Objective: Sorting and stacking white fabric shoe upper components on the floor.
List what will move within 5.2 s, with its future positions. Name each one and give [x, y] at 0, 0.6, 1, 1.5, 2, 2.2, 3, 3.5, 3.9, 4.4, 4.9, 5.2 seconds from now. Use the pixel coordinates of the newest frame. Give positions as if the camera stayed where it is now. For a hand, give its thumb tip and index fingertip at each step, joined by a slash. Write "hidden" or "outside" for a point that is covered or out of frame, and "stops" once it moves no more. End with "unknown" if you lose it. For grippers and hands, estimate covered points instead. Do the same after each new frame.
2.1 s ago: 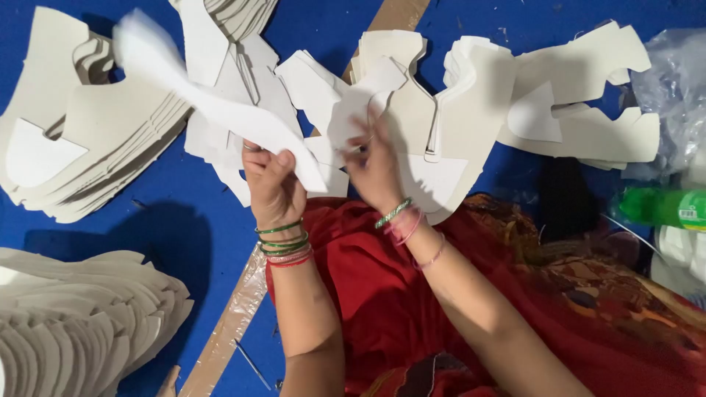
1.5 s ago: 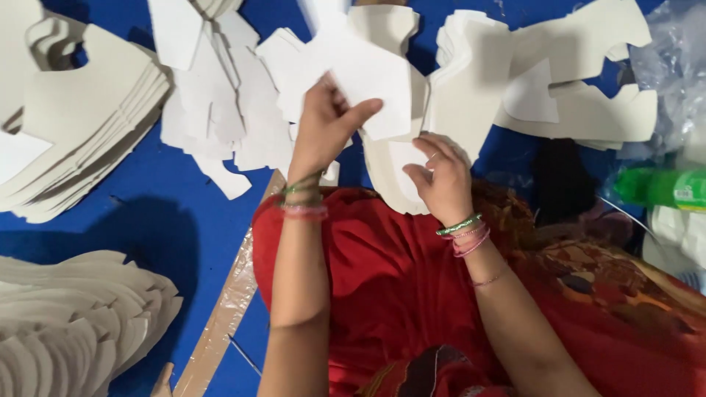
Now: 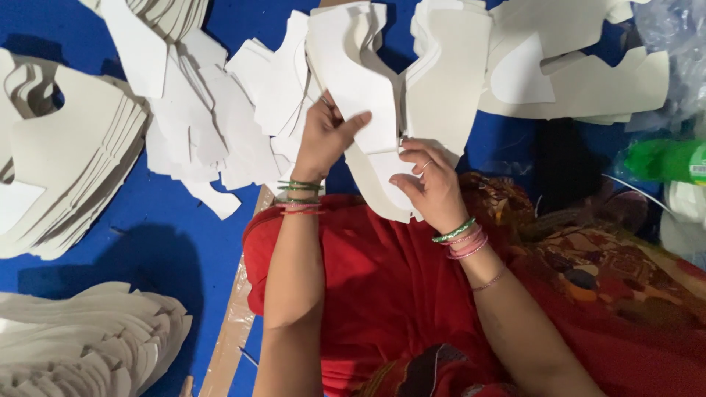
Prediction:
white curved fabric strip: [362, 83] [365, 88] [363, 85] [355, 88] [362, 87] [363, 92] [364, 93] [366, 100] [368, 94] stops
white curved fabric strip: hidden hidden hidden hidden hidden hidden hidden hidden [293, 74] [293, 74] [293, 74] [276, 87]
left hand: [366, 111]/[358, 105] [375, 121]/[363, 107] [373, 109]/[354, 91] [358, 105]/[352, 97] [360, 103]/[351, 97] [359, 75]/[341, 59] [340, 31]/[332, 23] [357, 21]/outside [276, 103]/[252, 92] [216, 131]/[209, 123] [162, 148]/[107, 126] [180, 118]/[147, 97]
right hand: [392, 179]/[402, 157] [392, 178]/[400, 154] [390, 183]/[391, 153] [389, 181]/[389, 150] [387, 180]/[389, 152] [387, 181]/[391, 153] [387, 181]/[392, 153] [387, 184]/[390, 129] [390, 191]/[394, 135] [387, 183]/[392, 155] [295, 147]/[296, 134] [296, 140]/[299, 103]

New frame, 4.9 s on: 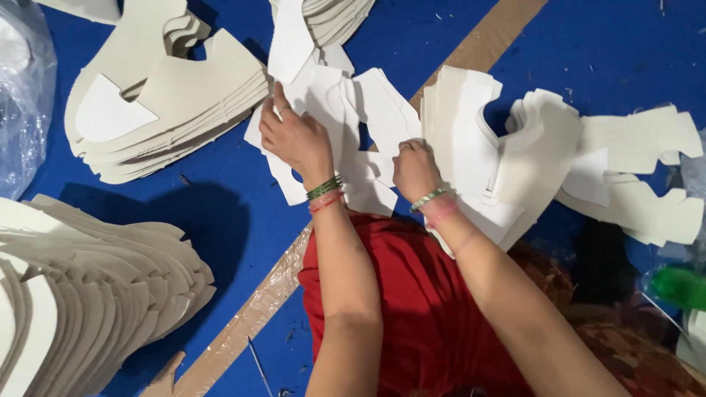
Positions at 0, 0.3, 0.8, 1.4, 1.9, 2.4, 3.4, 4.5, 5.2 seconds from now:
white curved fabric strip: [289, 39] [289, 39] [298, 27] [448, 125] [490, 229] [467, 258] [513, 220] [639, 196] [587, 208]
white curved fabric strip: [388, 110] [378, 110] [379, 136] [424, 192] hidden hidden hidden hidden hidden
white curved fabric strip: hidden hidden hidden hidden hidden hidden hidden [488, 223] [450, 228]
white curved fabric strip: hidden hidden hidden hidden hidden hidden hidden [559, 187] [529, 210]
left hand: [300, 120]/[275, 85] [329, 101]/[317, 76] [301, 65]/[285, 40] [390, 121]/[404, 101] [472, 223]/[509, 192] [448, 231]/[461, 224] [392, 175]/[375, 136] [367, 153]/[329, 115] [520, 225]/[550, 182]
right hand: [394, 160]/[398, 150] [389, 156]/[403, 128] [388, 186]/[389, 171] [497, 207]/[527, 167] [512, 226]/[508, 211] [495, 273]/[512, 271] [557, 213]/[567, 191] [655, 206]/[663, 181] [587, 249]/[587, 203]

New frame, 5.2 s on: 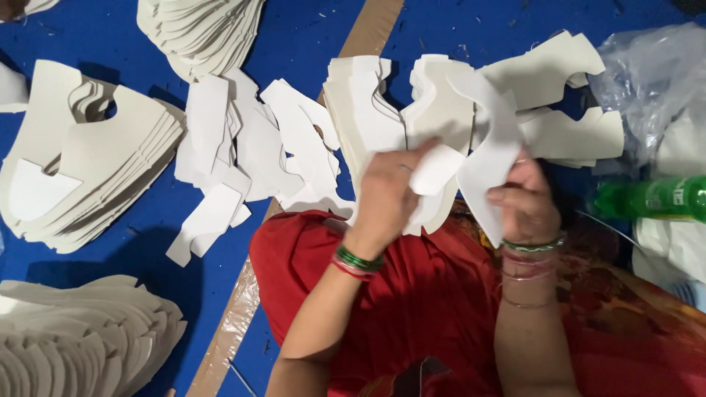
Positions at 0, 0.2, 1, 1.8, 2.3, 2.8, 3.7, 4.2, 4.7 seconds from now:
white curved fabric strip: [491, 154] [527, 137] [461, 125] [449, 126] [441, 130] [441, 134] [425, 141] [435, 125] [435, 125]
white curved fabric strip: [351, 212] [351, 212] [351, 212] [351, 212] [351, 212] [351, 212] [351, 212] [358, 186] hidden
white curved fabric strip: [435, 171] [338, 125] [296, 129] stops
beige shoe upper with white toe patch: [535, 99] [535, 99] [535, 99] [535, 99] [535, 99] [535, 99] [535, 99] [535, 99] [561, 108]
left hand: [424, 188]/[426, 140] [317, 158]/[317, 124] [428, 212]/[431, 190] [431, 212]/[431, 190] [423, 193]/[431, 169] [423, 197]/[427, 173] [424, 202]/[431, 179] [372, 169]/[365, 156] [389, 175]/[385, 151]
right hand: [498, 195]/[491, 150] [532, 192]/[540, 138] [461, 143]/[461, 128] [452, 146]/[454, 131] [445, 149]/[451, 134] [453, 96]/[458, 88] [430, 111]/[466, 82] [432, 155]/[463, 130] [465, 127]/[460, 122]

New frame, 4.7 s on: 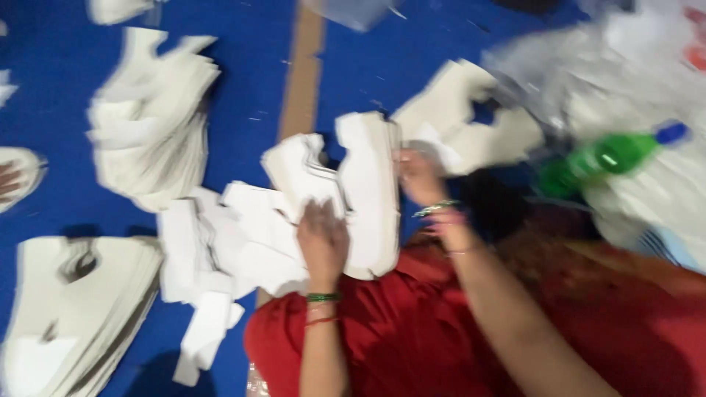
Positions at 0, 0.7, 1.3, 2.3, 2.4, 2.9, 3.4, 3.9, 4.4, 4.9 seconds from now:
beige shoe upper with white toe patch: [458, 121] [448, 88] [349, 203] [329, 213] [322, 211] [332, 230] stops
white curved fabric strip: hidden hidden hidden [201, 235] [201, 235] [201, 235] [200, 255] [205, 253] [208, 273] outside
left hand: [338, 222]/[326, 203] [345, 222]/[328, 205] [326, 198]/[310, 173] [275, 248]/[240, 225] [271, 244]/[240, 224] [279, 230]/[243, 202] [282, 239]/[243, 220] [279, 233]/[261, 231] [280, 245]/[276, 246] [186, 324]/[145, 311]
right hand: [399, 160]/[395, 157] [458, 104]/[474, 80] [413, 166]/[393, 149] [350, 206]/[363, 163] [333, 237]/[342, 191] [341, 267]/[329, 213] [345, 267]/[334, 210] [309, 253]/[300, 214] [265, 226]/[284, 221] [294, 259]/[280, 232]

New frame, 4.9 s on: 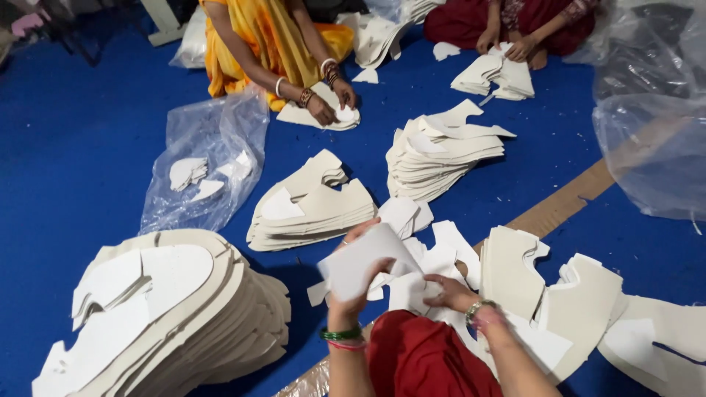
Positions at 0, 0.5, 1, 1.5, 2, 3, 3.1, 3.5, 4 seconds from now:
white curved fabric strip: [366, 259] [556, 322] [487, 258] [509, 270] [510, 274] [515, 266] [517, 265] [511, 273] [506, 275]
left hand: [386, 261]/[379, 233] [519, 345]/[509, 323] [475, 281]/[469, 264] [491, 301]/[482, 294] [491, 304]/[477, 298] [496, 286]/[491, 277] [497, 285]/[491, 277] [496, 284]/[489, 276] [497, 255]/[486, 238]
right hand: [423, 305]/[425, 280] [539, 323]/[543, 293] [503, 342]/[513, 330] [491, 353]/[497, 343] [488, 358]/[494, 346] [490, 359]/[497, 329] [492, 359]/[499, 328] [488, 358]/[496, 328] [488, 365]/[486, 316]

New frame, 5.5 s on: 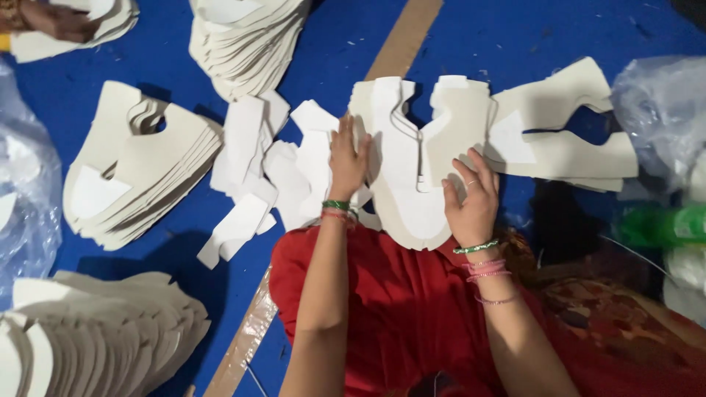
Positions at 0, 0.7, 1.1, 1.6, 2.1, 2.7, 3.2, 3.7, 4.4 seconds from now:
white curved fabric strip: [314, 163] [302, 161] [296, 172] [281, 188] [276, 197] [260, 181] [248, 183] [248, 183] hidden
white curved fabric strip: hidden hidden hidden [321, 179] [322, 194] [383, 189] [395, 190] [469, 146] [306, 162]
white curved fabric strip: hidden hidden hidden hidden hidden [340, 257] [363, 227] [376, 210] hidden
left hand: [369, 140]/[355, 118] [302, 159]/[289, 152] [275, 162]/[277, 159] [252, 171]/[248, 157] [224, 154]/[246, 165] [200, 163]/[208, 168] [338, 173]/[352, 147] [388, 216]/[369, 203] [299, 155]/[299, 158]
right hand: [444, 184]/[454, 162] [364, 183]/[378, 148] [351, 183]/[349, 164] [346, 157]/[349, 151] [320, 197]/[327, 184] [408, 187]/[391, 161] [402, 186]/[393, 167] [473, 169]/[480, 142] [403, 204]/[409, 176]

